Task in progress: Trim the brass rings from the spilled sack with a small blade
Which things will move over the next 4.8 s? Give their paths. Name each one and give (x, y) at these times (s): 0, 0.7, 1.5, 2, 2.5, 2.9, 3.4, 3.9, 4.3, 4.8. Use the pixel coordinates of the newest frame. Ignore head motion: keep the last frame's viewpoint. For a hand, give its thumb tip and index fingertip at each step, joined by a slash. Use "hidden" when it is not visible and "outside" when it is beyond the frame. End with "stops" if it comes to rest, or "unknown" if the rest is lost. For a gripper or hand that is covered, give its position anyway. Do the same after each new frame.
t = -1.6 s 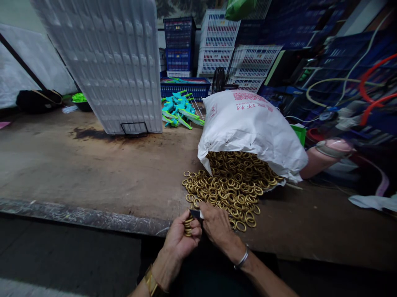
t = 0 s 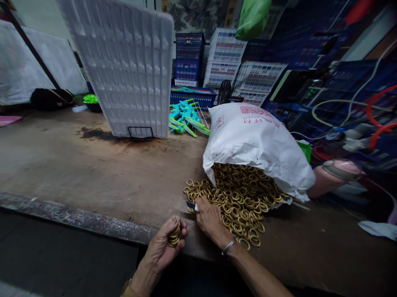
small blade with white handle: (193, 206) (195, 207) (209, 215) (210, 216) (210, 218) (210, 221) (201, 226) (201, 218) (189, 212) (190, 211)
handful of brass rings: (175, 234) (180, 231) (185, 227) (195, 239) (197, 240) (195, 239) (193, 239) (188, 244) (169, 235) (170, 232)
brass ring: hidden hidden (197, 216) (201, 222) (202, 223) (201, 219) (196, 225) (195, 226) hidden hidden
left hand: (179, 221)/(179, 220) (184, 214)/(184, 219) (198, 218)/(196, 220) (202, 226)/(202, 227) (202, 224)/(201, 230) (199, 224)/(198, 227) (199, 225)/(197, 230) (193, 227)/(192, 233) (173, 219)/(175, 222) (176, 221)/(176, 217)
right hand: (202, 212)/(196, 206) (204, 212)/(199, 208) (200, 211)/(201, 218) (202, 213)/(205, 223) (203, 213)/(206, 225) (209, 222)/(204, 223) (208, 231)/(199, 226) (209, 224)/(201, 220) (196, 215)/(191, 209) (196, 216)/(192, 210)

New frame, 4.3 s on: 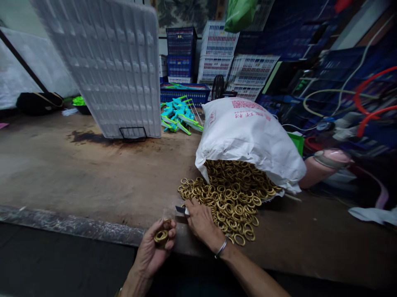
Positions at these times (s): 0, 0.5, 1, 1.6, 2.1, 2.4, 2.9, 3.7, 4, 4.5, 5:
small blade with white handle: (183, 210) (184, 209) (200, 204) (199, 212) (202, 210) (193, 225) (203, 210) (198, 212) (208, 207) (205, 215) (201, 217)
handful of brass rings: (162, 235) (163, 233) (171, 230) (179, 234) (185, 242) (184, 241) (179, 238) (176, 235) (180, 235) (185, 236) (181, 231)
brass ring: hidden hidden (187, 215) (188, 219) (191, 221) (187, 223) (182, 223) hidden hidden hidden hidden
brass ring: hidden hidden hidden hidden hidden hidden hidden hidden (197, 213) (193, 218) (191, 219)
left hand: (166, 219)/(168, 222) (169, 221)/(169, 217) (183, 220)/(182, 217) (191, 221)/(188, 227) (188, 220)/(190, 231) (188, 218)/(188, 227) (182, 218)/(185, 228) (183, 223)/(183, 219) (187, 222)/(186, 218) (190, 216)/(193, 218) (193, 222)/(191, 232)
right hand: (191, 213)/(186, 208) (191, 214)/(186, 208) (190, 213)/(190, 210) (189, 214)/(194, 223) (194, 212)/(194, 224) (198, 228)/(191, 228) (209, 215)/(202, 212) (201, 215)/(199, 214) (199, 207)/(201, 213) (197, 211)/(197, 215) (194, 215)/(195, 222)

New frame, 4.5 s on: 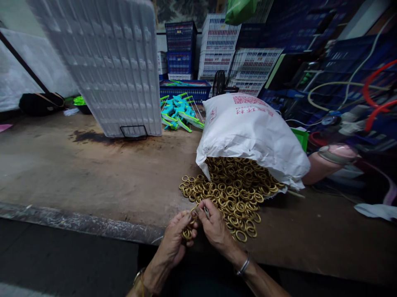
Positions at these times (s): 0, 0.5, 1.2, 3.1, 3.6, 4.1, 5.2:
small blade with white handle: (207, 212) (202, 214) (204, 209) (196, 204) (204, 214) (230, 226) (228, 225)
handful of brass rings: (187, 233) (182, 228) (187, 238) (167, 285) hidden hidden hidden
brass ring: hidden hidden hidden hidden (200, 220) (216, 225) (216, 228)
left hand: (192, 212)/(194, 215) (194, 219)/(193, 228) (192, 218)/(194, 224) (179, 260)/(178, 273) unknown
right hand: (198, 208)/(198, 212) (195, 211)/(197, 219) (196, 209)/(197, 220) (199, 209)/(199, 204) (204, 218)/(199, 215) (219, 222)/(215, 223) (219, 221)/(216, 231)

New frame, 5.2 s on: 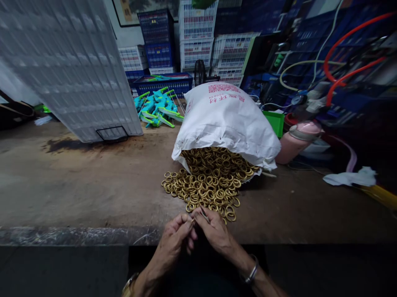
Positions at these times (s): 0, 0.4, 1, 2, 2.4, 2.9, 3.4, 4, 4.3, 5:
small blade with white handle: (204, 214) (196, 224) (224, 210) (227, 221) (223, 223) (216, 210) (212, 201) (210, 212) (202, 219) (220, 208)
brass ring: (192, 219) (188, 221) (186, 229) (196, 242) hidden hidden hidden hidden hidden hidden
brass ring: hidden hidden hidden hidden (212, 218) (204, 215) (201, 210) (198, 211) (193, 214) (193, 227)
left hand: (192, 220)/(193, 227) (190, 219)/(187, 225) (185, 229)/(185, 235) (205, 221)/(203, 228) (215, 220)/(211, 227) (205, 214)/(203, 225) (201, 208)/(200, 217) (196, 211)/(196, 218) (193, 215)/(192, 220) (190, 223)/(190, 233)
right hand: (195, 212)/(194, 222) (202, 228)/(192, 226) (225, 215)/(216, 210) (227, 223)/(224, 220) (215, 220)/(216, 222) (206, 207)/(209, 217) (202, 200)/(204, 210) (205, 212)/(199, 213) (209, 225)/(198, 220) (222, 213)/(213, 208)

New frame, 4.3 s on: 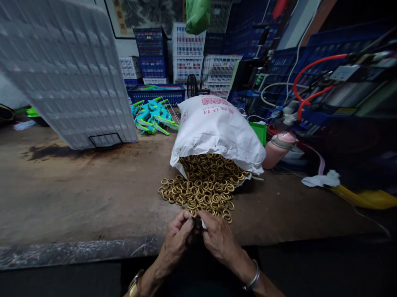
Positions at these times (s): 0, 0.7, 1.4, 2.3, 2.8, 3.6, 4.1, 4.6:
small blade with white handle: (200, 224) (217, 213) (212, 226) (208, 203) (206, 202) (198, 216) (199, 204) (196, 204)
small bunch of brass rings: hidden hidden (178, 239) (194, 226) (191, 225) hidden hidden (174, 229)
brass ring: (193, 219) (194, 231) hidden hidden hidden hidden hidden hidden
brass ring: hidden hidden hidden (198, 208) (196, 211) (192, 213) (186, 214) hidden
left hand: (194, 219)/(192, 225) (192, 227)/(191, 237) (183, 220)/(184, 225) (199, 210)/(199, 213) (196, 207)/(196, 217) (191, 213)/(190, 219) (184, 217)/(185, 225) (177, 208)/(179, 217)
right hand: (207, 229)/(197, 225) (219, 217)/(210, 213) (212, 226)/(210, 224) (199, 202)/(200, 209) (198, 201)/(197, 208) (204, 221)/(195, 216) (199, 206)/(195, 208) (184, 207)/(184, 211)

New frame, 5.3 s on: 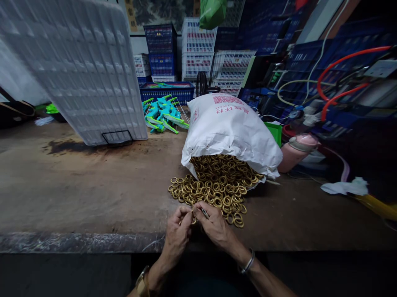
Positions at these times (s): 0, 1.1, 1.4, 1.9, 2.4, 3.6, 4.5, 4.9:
small blade with white handle: (204, 212) (199, 216) (197, 218) (197, 217) (212, 235) (209, 218) (199, 228) (199, 228)
small bunch of brass rings: hidden (186, 220) (185, 221) (190, 227) (171, 232) (185, 232) hidden hidden
brass ring: hidden hidden hidden hidden (205, 229) (198, 224) (192, 224) (192, 223)
left hand: (192, 212)/(192, 216) (192, 214)/(190, 217) (193, 214)/(190, 217) (191, 220)/(189, 221) (175, 214)/(176, 218) (198, 224)/(197, 231) (192, 220)/(191, 229) (192, 222)/(190, 233)
right hand: (195, 209)/(193, 216) (203, 221)/(195, 220) (204, 222)/(195, 221) (207, 220)/(200, 217) (212, 235)/(206, 226) (201, 215)/(203, 227) (207, 235)/(197, 231) (206, 235)/(196, 231)

